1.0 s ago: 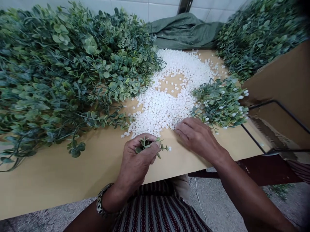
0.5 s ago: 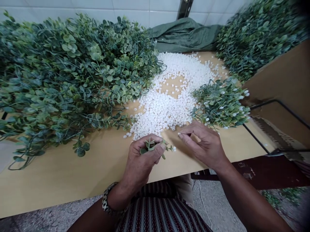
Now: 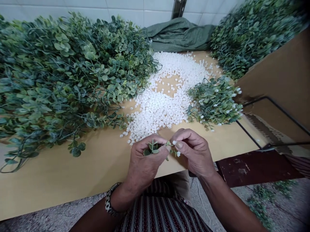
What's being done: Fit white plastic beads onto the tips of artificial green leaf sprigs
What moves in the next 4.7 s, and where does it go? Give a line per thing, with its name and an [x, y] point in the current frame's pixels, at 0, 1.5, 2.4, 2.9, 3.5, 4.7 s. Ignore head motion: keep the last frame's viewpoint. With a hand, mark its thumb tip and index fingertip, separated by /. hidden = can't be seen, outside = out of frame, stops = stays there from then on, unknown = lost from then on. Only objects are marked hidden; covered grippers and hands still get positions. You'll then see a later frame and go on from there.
green artificial leaf sprig: [161, 148] [161, 145] [165, 147] [166, 154] [161, 147] [170, 151]
green artificial leaf sprig with white buds: [161, 148] [161, 145] [165, 147] [166, 154] [161, 147] [170, 151]
left hand: [168, 147]/[170, 150] [165, 144]/[167, 147] [171, 145]/[172, 153] [171, 155]/[175, 157] [162, 144]/[162, 146] [171, 150]/[174, 156]
right hand: [175, 143]/[176, 145] [172, 142]/[172, 144] [179, 142]/[173, 136] [175, 151]/[178, 157] [176, 129]/[172, 134] [177, 144]/[180, 146]

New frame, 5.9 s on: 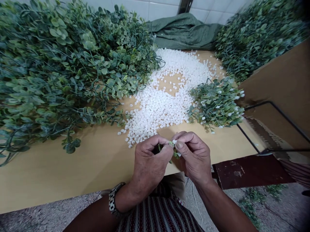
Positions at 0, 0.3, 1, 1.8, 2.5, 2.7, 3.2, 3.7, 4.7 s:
green artificial leaf sprig: [170, 149] [170, 149] [170, 149] [173, 149] [172, 150] [172, 150] [176, 150] [176, 149] [177, 160]
green artificial leaf sprig with white buds: [170, 149] [170, 149] [170, 149] [173, 149] [172, 150] [172, 150] [176, 149] [175, 149] [176, 159]
white plastic bead: [174, 142] [174, 142] [174, 142] [177, 142] [174, 142] [174, 142] [179, 141] [178, 141] [174, 153]
left hand: [169, 147]/[173, 154] [169, 147]/[173, 154] [171, 146]/[175, 153] [174, 145]/[178, 154] [170, 145]/[175, 152] [170, 145]/[175, 151] [176, 147]/[180, 151] [177, 146]/[177, 152] [178, 153]/[177, 155]
right hand: [176, 143]/[177, 147] [176, 143]/[176, 147] [176, 145]/[175, 147] [178, 145]/[177, 143] [176, 147]/[174, 144] [176, 147]/[174, 144] [181, 144]/[179, 142] [180, 144]/[179, 144] [182, 164]/[183, 147]

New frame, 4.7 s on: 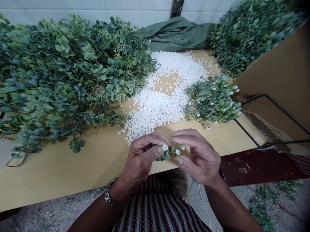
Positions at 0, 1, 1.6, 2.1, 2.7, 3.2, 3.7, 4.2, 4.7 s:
green artificial leaf sprig: [168, 153] [229, 87] [109, 118] [105, 108] [143, 132] [146, 145] [148, 142] stops
green artificial leaf sprig with white buds: [168, 153] [228, 88] hidden hidden hidden hidden hidden hidden hidden
left hand: [169, 147]/[168, 149] [149, 140]/[151, 143] [97, 132]/[107, 130] [82, 129]/[91, 129] [137, 141]/[146, 134] [149, 143]/[147, 142] [148, 141]/[146, 139] [149, 141]/[147, 136] [151, 143]/[149, 140]
right hand: [175, 158]/[173, 141] [228, 83]/[223, 82] [115, 117]/[117, 115] [116, 108]/[113, 107] [151, 131]/[142, 124] [177, 132]/[176, 136] [181, 131]/[177, 130] [175, 144]/[166, 140] [175, 131]/[173, 135]

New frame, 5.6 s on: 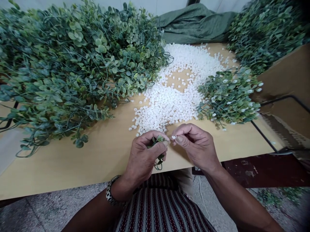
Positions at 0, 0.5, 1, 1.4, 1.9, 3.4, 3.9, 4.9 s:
green artificial leaf sprig: [159, 144] [162, 143] [164, 143] [163, 143] [163, 143] [169, 147] [162, 146] [173, 150]
white plastic bead: [173, 137] [174, 138] [173, 139] [171, 139] [171, 140] hidden [173, 149] [184, 158]
left hand: [170, 142]/[170, 141] [170, 143]/[176, 145] [173, 143]/[172, 149] [171, 143]/[172, 149] [170, 142]/[172, 149] [172, 140]/[169, 143] [163, 139]/[163, 143] [175, 144]/[173, 151]
right hand: [174, 138]/[176, 139] [175, 138]/[177, 140] [174, 140]/[176, 142] [174, 140]/[174, 143] [174, 145]/[171, 145] [181, 140]/[180, 146] [175, 139]/[171, 143] [178, 141]/[180, 143]

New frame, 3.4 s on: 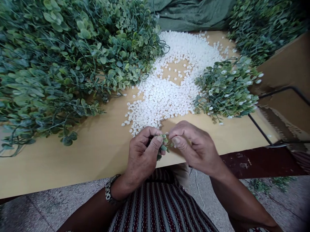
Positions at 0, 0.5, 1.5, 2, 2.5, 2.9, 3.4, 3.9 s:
green artificial leaf sprig: [162, 143] [155, 143] [167, 147] [168, 144] [168, 140] stops
white plastic bead: hidden [167, 145] [178, 155] [179, 151] hidden hidden hidden hidden
white plastic bead: hidden hidden [171, 136] [171, 134] [171, 130] [173, 130] [171, 130] [170, 131]
left hand: [166, 135]/[162, 139] [156, 135]/[156, 139] [169, 140]/[167, 147] [169, 137]/[167, 144] [168, 133]/[165, 141] [171, 133]/[166, 140] [168, 135]/[167, 141] [168, 133]/[170, 140]
right hand: [175, 136]/[173, 142] [170, 135]/[165, 139] [172, 136]/[175, 139] [173, 135]/[174, 138] [173, 132]/[172, 134] [174, 132]/[174, 133] [173, 136]/[171, 135] [172, 136]/[169, 134]

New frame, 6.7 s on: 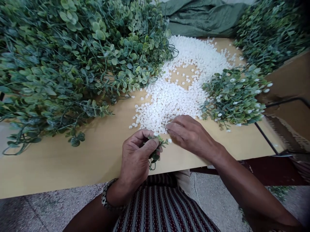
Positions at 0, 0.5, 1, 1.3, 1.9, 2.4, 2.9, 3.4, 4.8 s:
green artificial leaf sprig: [157, 144] [155, 144] [162, 144] [168, 146] [167, 145] [166, 143] [166, 144] [166, 144] [170, 147]
white plastic bead: [170, 140] [166, 139] [176, 143] hidden hidden hidden hidden hidden hidden
white plastic bead: [167, 139] [164, 136] [161, 133] [167, 134] [166, 133] [165, 132] [166, 133] [166, 133] [169, 134]
left hand: [161, 138]/[155, 139] [159, 137]/[152, 139] [167, 138]/[161, 140] [174, 138]/[167, 142] [171, 137]/[167, 142] [169, 136]/[167, 142] [169, 136]/[167, 143] [170, 137]/[168, 143] [176, 139]/[172, 144]
right hand: [173, 129]/[168, 133] [173, 131]/[166, 134] [176, 136]/[178, 140] [175, 138]/[177, 141] [174, 137]/[175, 140] [174, 138]/[173, 138] [174, 140]/[171, 140] [174, 143]/[169, 141] [178, 144]/[172, 141]

